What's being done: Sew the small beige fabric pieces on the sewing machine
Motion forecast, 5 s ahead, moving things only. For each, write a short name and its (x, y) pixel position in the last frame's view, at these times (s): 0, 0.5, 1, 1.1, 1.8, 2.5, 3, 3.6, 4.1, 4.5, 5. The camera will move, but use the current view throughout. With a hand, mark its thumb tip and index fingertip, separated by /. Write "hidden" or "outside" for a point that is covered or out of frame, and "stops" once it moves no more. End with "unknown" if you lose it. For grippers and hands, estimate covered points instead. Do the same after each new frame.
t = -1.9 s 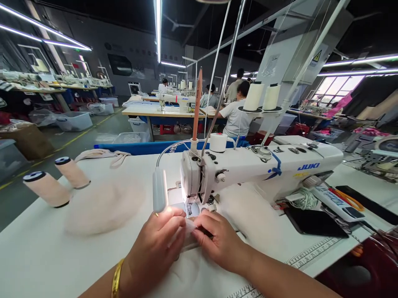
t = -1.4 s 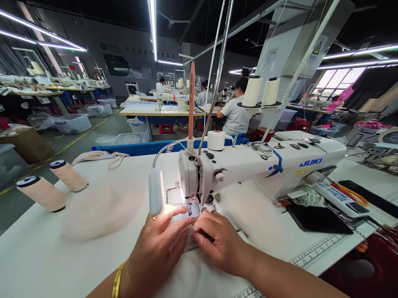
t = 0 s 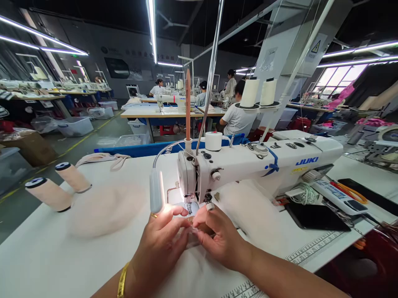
sheer beige fabric piece: (193, 252) (196, 256) (199, 260) (203, 257) (198, 244) (198, 244) (194, 236) (194, 231) (193, 230) (192, 230) (192, 227)

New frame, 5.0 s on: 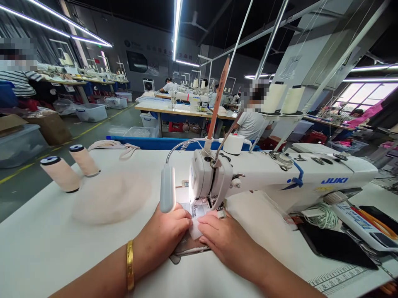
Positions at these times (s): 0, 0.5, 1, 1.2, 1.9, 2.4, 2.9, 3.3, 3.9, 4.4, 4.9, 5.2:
left hand: (186, 218)/(188, 232) (187, 220)/(188, 231) (188, 221)/(191, 231) (188, 220)/(195, 227) (184, 220)/(191, 232) (186, 220)/(194, 230) (184, 214)/(190, 226) (184, 216)/(190, 223) (189, 243)/(188, 247) (190, 232)/(191, 246) (182, 229)/(189, 237) (181, 236)/(192, 246)
right hand: (206, 231)/(208, 242) (216, 227)/(201, 228) (215, 240)/(215, 250) (202, 234)/(196, 234) (202, 239)/(197, 242) (203, 237)/(196, 239) (202, 233)/(196, 237) (202, 233)/(193, 234) (204, 234)/(192, 234) (208, 236)/(206, 246) (210, 236)/(201, 242) (211, 234)/(203, 239)

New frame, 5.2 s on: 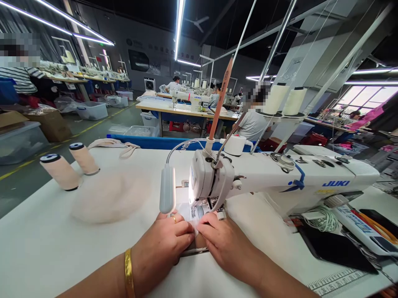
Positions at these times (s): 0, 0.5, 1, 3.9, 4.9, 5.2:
sheer beige fabric piece: (195, 227) (195, 222) (195, 217) (203, 284) (207, 289) (196, 268)
left hand: (181, 237)/(191, 248) (182, 228)/(191, 235) (180, 218)/(186, 225) unknown
right hand: (211, 235)/(202, 241) (208, 229)/(195, 225) (205, 223)/(195, 215) (230, 287)/(226, 275) (225, 283)/(215, 267) (196, 257)/(200, 241)

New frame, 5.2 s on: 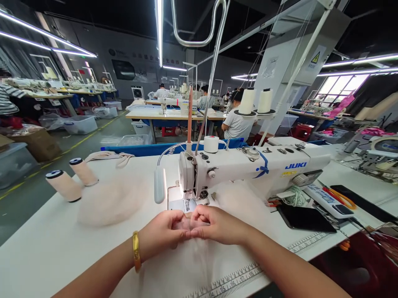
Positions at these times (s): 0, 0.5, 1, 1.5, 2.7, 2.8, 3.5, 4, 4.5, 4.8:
sheer beige fabric piece: (190, 247) (190, 238) (192, 240) (192, 242) (192, 243) (192, 243) (193, 245) (192, 245) (193, 240) (193, 237)
right hand: (189, 238)/(193, 227) (188, 223)/(191, 220) (190, 221)/(194, 225) (191, 221)/(194, 226) (192, 224)/(193, 227) (192, 224)/(193, 227) (196, 225)/(196, 227) (195, 224)/(196, 225) (196, 215)/(195, 218) (197, 216)/(191, 220)

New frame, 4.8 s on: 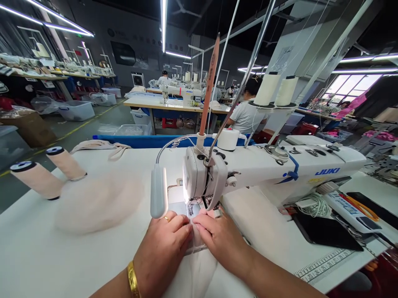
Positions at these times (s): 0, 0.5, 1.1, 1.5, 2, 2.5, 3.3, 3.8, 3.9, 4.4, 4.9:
sheer beige fabric piece: (197, 250) (198, 246) (194, 239) (191, 221) (194, 245) (192, 238) (191, 221) (193, 233) (193, 232) (193, 230) (192, 226)
left hand: (187, 228)/(191, 237) (187, 228)/(192, 229) (178, 250)/(182, 257) (184, 227)/(187, 234) (184, 247)/(191, 261) (181, 234)/(194, 244) (183, 221)/(185, 234) (182, 236)/(186, 255) (180, 236)/(187, 250) (183, 235)/(190, 248) (182, 230)/(187, 241)
right hand: (201, 223)/(194, 227) (203, 218)/(194, 216) (202, 244)/(200, 249) (205, 216)/(201, 225) (201, 254)/(210, 259) (203, 245)/(201, 247) (202, 219)/(197, 226) (204, 241)/(204, 248) (204, 239)/(203, 245) (207, 236)/(203, 243) (207, 231)/(203, 239)

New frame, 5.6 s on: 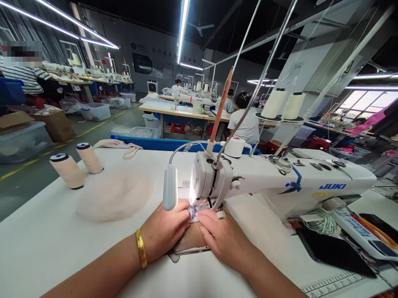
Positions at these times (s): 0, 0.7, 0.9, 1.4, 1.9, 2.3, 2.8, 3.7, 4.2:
sheer beige fabric piece: (193, 215) (197, 241) (198, 240) (197, 235) (196, 231) (196, 228) (194, 217) (195, 222) (194, 214)
left hand: (186, 217)/(187, 225) (186, 231)/(188, 247) (192, 236)/(197, 247) (189, 226)/(196, 233) (188, 239)/(190, 258) (185, 230)/(184, 249) (185, 212)/(183, 227) (187, 224)/(193, 236) (186, 214)/(192, 222)
right hand: (206, 227)/(198, 226) (210, 239)/(206, 245) (210, 240)/(204, 245) (212, 231)/(203, 231) (208, 243)/(201, 251) (210, 239)/(203, 246) (209, 228)/(195, 226) (209, 233)/(200, 238) (209, 226)/(196, 219)

